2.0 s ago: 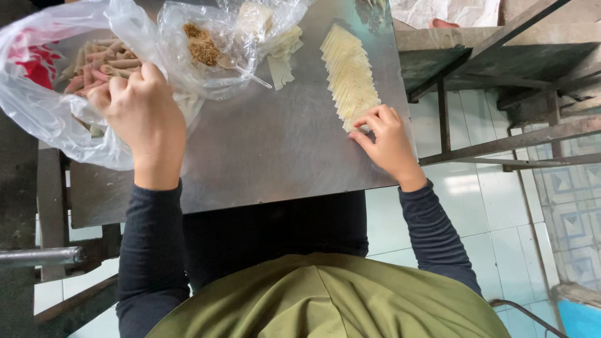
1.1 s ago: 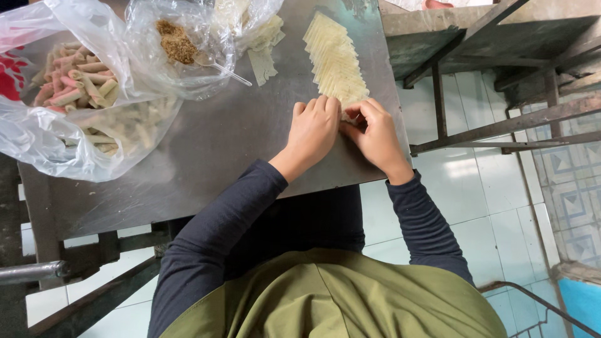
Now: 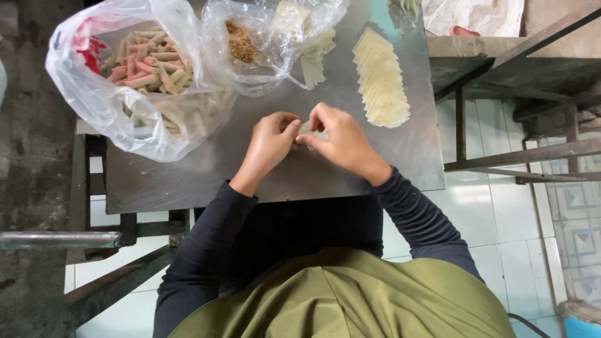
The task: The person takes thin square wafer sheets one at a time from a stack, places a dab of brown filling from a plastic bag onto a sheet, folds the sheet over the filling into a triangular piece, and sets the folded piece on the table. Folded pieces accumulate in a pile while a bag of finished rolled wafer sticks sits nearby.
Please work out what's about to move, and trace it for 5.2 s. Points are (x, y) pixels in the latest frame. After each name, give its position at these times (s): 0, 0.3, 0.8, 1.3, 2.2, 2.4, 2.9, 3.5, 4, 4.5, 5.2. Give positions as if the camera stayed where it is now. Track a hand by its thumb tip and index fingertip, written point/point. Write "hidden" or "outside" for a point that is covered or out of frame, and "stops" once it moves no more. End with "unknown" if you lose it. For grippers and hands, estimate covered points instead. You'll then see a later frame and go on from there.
clear plastic spoon: (282, 74) (283, 73) (262, 49) (258, 41) (315, 85) (326, 122) (323, 136) (330, 142) (265, 47) (257, 63) (257, 63)
left hand: (297, 120)/(299, 120) (304, 133)/(300, 121) (301, 139)/(295, 130) (298, 139)/(291, 132) (293, 146)/(287, 133) (292, 144)/(283, 131) (287, 145)/(280, 129) (280, 143)/(285, 130) (296, 144)/(294, 131) (299, 148)/(298, 144) (301, 158)/(296, 148)
right hand: (302, 134)/(317, 122) (296, 89)/(307, 72) (275, 34)/(269, 32) (277, 27)/(274, 26) (352, 80)/(342, 80) (359, 113)/(350, 114) (347, 134)/(340, 133) (358, 149)/(352, 148) (296, 55)/(286, 44) (321, 108)/(319, 93) (315, 147)/(317, 135)

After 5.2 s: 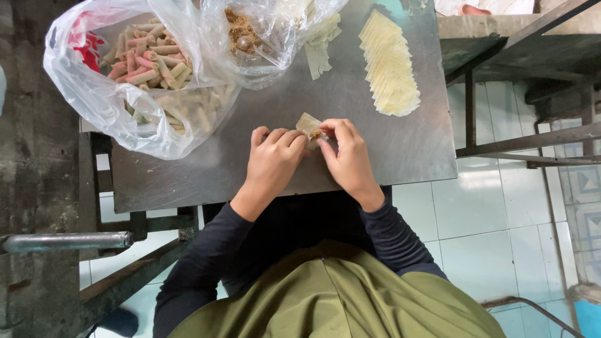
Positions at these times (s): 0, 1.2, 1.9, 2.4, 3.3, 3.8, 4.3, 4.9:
thin pale wafer sheet: (311, 130) (307, 127) (305, 130) (307, 124) (305, 118) (305, 114) (301, 101) hidden
left hand: (307, 150)/(303, 140) (309, 149)/(300, 136) (305, 131)/(295, 128) (302, 134)/(299, 133) (300, 121)/(293, 121) (297, 117)/(293, 115) (297, 87)/(293, 89) (178, 35)/(129, 23)
right hand: (322, 139)/(323, 126) (316, 136)/(312, 131) (313, 129)/(312, 122) (314, 134)/(316, 129) (307, 119)/(316, 116) (310, 111)/(314, 109) (325, 71)/(332, 69) (395, 109)/(398, 102)

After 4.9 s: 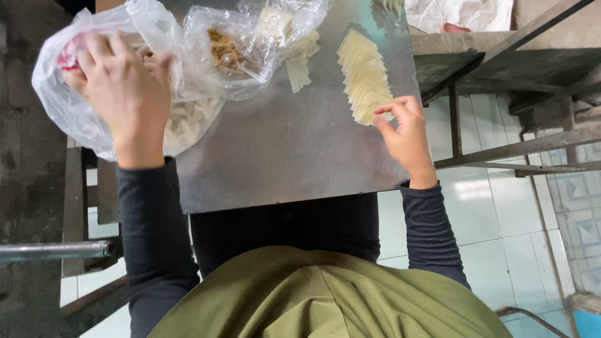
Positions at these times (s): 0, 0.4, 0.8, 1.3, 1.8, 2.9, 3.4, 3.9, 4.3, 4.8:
clear plastic spoon: (244, 69) (244, 69) (244, 69) (244, 69) (244, 69) (242, 69) (233, 49) (253, 44) (324, 103) (322, 123)
thin pale wafer sheet: hidden (372, 113) (372, 113) (374, 113) (395, 87) (308, 125) (301, 129) (304, 125) stops
left hand: (166, 53)/(118, 43) (182, 85)/(171, 81) (330, 121)/(339, 113) (361, 112)/(362, 107) (346, 112)/(351, 106) (294, 126)/(293, 120) (295, 127)/(290, 116) (294, 129)/(290, 114) (289, 128)/(289, 114) (288, 125)/(286, 113)
right hand: (375, 120)/(378, 113) (370, 123)/(373, 117) (370, 122)/(373, 118) (377, 115)/(379, 112) (396, 82)/(398, 81) (262, 92)/(252, 86) (228, 19)/(230, 24) (277, 17)/(266, 26) (356, 90)/(345, 95) (346, 118)/(339, 120)

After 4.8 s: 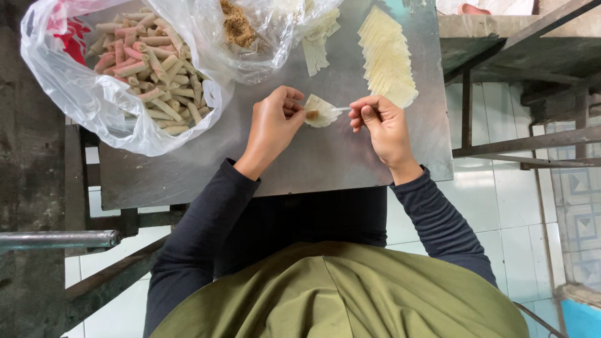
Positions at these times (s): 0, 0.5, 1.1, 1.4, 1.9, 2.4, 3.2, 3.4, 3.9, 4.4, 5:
clear plastic spoon: (336, 110) (348, 112) (252, 46) stops
thin pale wafer sheet: (319, 112) (320, 113) (322, 116) (320, 112) (320, 112) (316, 110) (315, 110) (314, 106) (314, 105) (312, 101) (311, 95)
left hand: (300, 111)/(299, 97) (298, 111)/(302, 98) (308, 115)/(302, 106) (312, 118)/(311, 116) (313, 122)/(311, 120) (313, 125)/(309, 122) (308, 108)/(309, 105) (309, 120)/(301, 118) (309, 108)/(307, 107) (312, 104)/(304, 103) (303, 90)/(296, 86)
right hand: (363, 106)/(355, 107) (383, 114)/(374, 114) (269, 58)/(264, 12) (332, 98)/(332, 88) (334, 116)/(338, 112) (323, 125)/(321, 111) (320, 109)/(321, 102) (322, 120)/(325, 111) (319, 110)/(324, 104) (317, 103)/(322, 99) (315, 87)/(320, 84)

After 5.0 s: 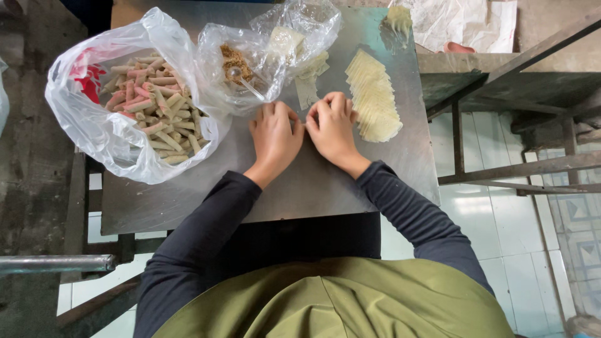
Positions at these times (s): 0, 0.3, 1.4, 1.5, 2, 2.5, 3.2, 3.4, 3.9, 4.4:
clear plastic spoon: (248, 85) (248, 85) (248, 85) (248, 85) (248, 85) (248, 85) (248, 85) (248, 85) (249, 79) (236, 59)
thin pale wafer sheet: hidden hidden (372, 129) (372, 129) (374, 124) (415, 97) (322, 136) (323, 138) (317, 141) (314, 142)
left hand: (297, 121)/(291, 118) (297, 110)/(293, 111) (278, 121)/(283, 117) (333, 141)/(343, 136) (362, 129)/(363, 124) (358, 128)/(364, 125) (309, 135)/(305, 138) (309, 131)/(303, 138) (305, 133)/(299, 139) (308, 136)/(301, 134)
right hand: (308, 119)/(312, 116) (317, 98)/(321, 96) (372, 139)/(375, 135) (372, 134)/(373, 132) (373, 132)/(374, 127) (417, 88)/(416, 88) (329, 85)/(333, 75) (278, 90)/(274, 71) (267, 92)/(260, 78) (242, 32)/(241, 35)

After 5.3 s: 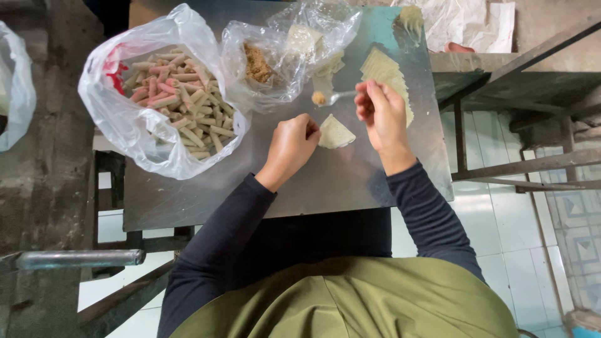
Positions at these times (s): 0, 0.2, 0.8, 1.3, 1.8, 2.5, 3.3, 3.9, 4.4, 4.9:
clear plastic spoon: (338, 96) (349, 123) (347, 135) (362, 125) (272, 71) stops
left hand: (317, 133)/(314, 129) (316, 139)/(313, 129) (313, 136)/(312, 128) (316, 137)/(317, 128) (324, 142)/(320, 130) (328, 145)/(325, 141) (328, 141)/(322, 141) (325, 138)/(318, 134) (322, 148)/(316, 145) (320, 136)/(319, 135)
right hand: (373, 82)/(362, 88) (379, 112)/(369, 117) (371, 133)/(363, 134) (394, 122)/(383, 123) (295, 76)/(293, 48) (348, 141)/(353, 136) (339, 151)/(334, 139) (331, 136)/(331, 131) (334, 147)/(339, 139) (330, 133)/(334, 129)

